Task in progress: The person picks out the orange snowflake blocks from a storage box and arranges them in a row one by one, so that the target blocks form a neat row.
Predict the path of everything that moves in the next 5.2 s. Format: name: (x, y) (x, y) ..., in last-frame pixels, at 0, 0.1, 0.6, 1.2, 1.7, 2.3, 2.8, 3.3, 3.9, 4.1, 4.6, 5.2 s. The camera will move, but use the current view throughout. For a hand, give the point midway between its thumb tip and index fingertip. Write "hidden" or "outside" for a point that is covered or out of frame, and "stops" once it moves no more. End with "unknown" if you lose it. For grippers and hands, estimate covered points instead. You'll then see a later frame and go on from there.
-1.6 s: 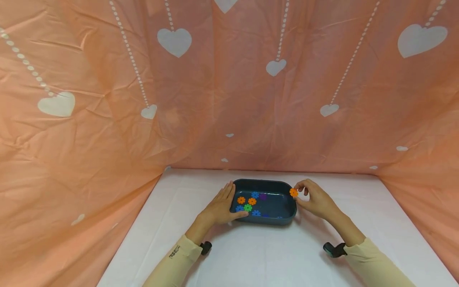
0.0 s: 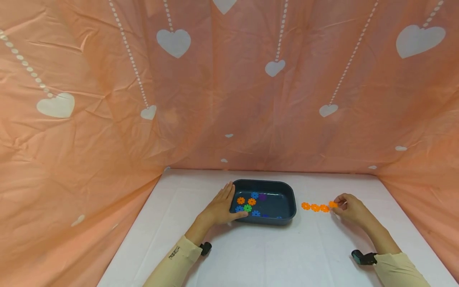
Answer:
right hand: (332, 208) (333, 209) (332, 210) (332, 210) (332, 208) (312, 196) (288, 193) (269, 196) (255, 200) (254, 200) (250, 203) (250, 203)

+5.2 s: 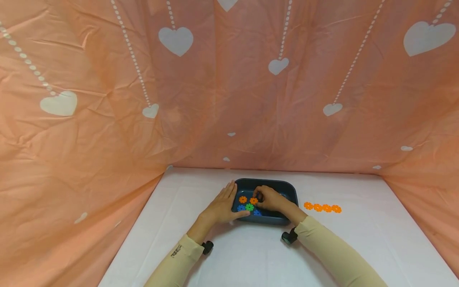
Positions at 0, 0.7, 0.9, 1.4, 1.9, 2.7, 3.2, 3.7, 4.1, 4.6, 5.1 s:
orange snowflake block: (254, 201) (254, 201) (254, 201) (256, 197) (263, 196) (283, 196) (297, 196) (314, 197) (327, 200) (339, 202) (345, 206)
right hand: (252, 202) (252, 203) (252, 203) (254, 199) (261, 198) (281, 197) (296, 197) (312, 200) (325, 203) (337, 205) (344, 209)

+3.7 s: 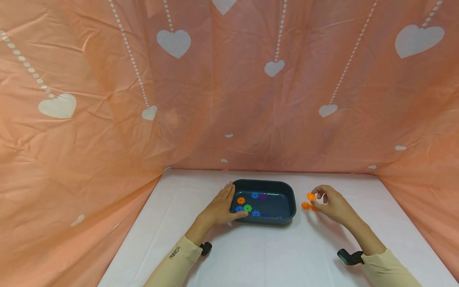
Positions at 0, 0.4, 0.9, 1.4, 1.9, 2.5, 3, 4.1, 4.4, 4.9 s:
orange snowflake block: (311, 196) (324, 199) (336, 201) (342, 205) (344, 208) stops
right hand: (310, 200) (323, 202) (334, 205) (341, 208) (343, 211) (342, 211) (343, 209) (306, 195) (290, 192) (270, 194)

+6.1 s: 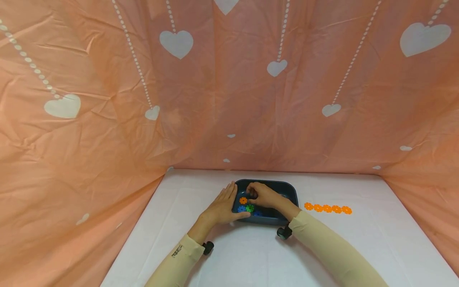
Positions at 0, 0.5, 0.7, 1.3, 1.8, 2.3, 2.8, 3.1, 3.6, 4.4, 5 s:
orange snowflake block: (243, 200) (243, 200) (243, 200) (243, 200) (243, 201) (246, 200) (252, 196) (257, 195) (273, 192) (308, 196) (332, 200)
right hand: (244, 199) (241, 200) (241, 200) (241, 201) (242, 202) (244, 201) (250, 198) (256, 196) (272, 195) (306, 198) (329, 204)

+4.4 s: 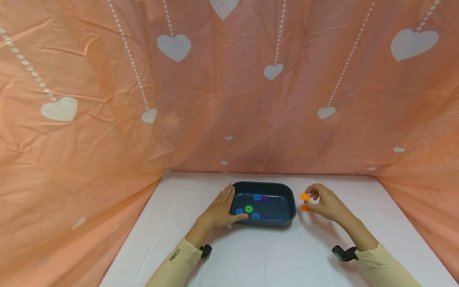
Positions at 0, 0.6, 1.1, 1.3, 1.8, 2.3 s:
orange snowflake block: (305, 197) (328, 201) (342, 204) (347, 205) (353, 208) (353, 211)
right hand: (303, 200) (326, 205) (340, 207) (345, 207) (352, 210) (351, 213)

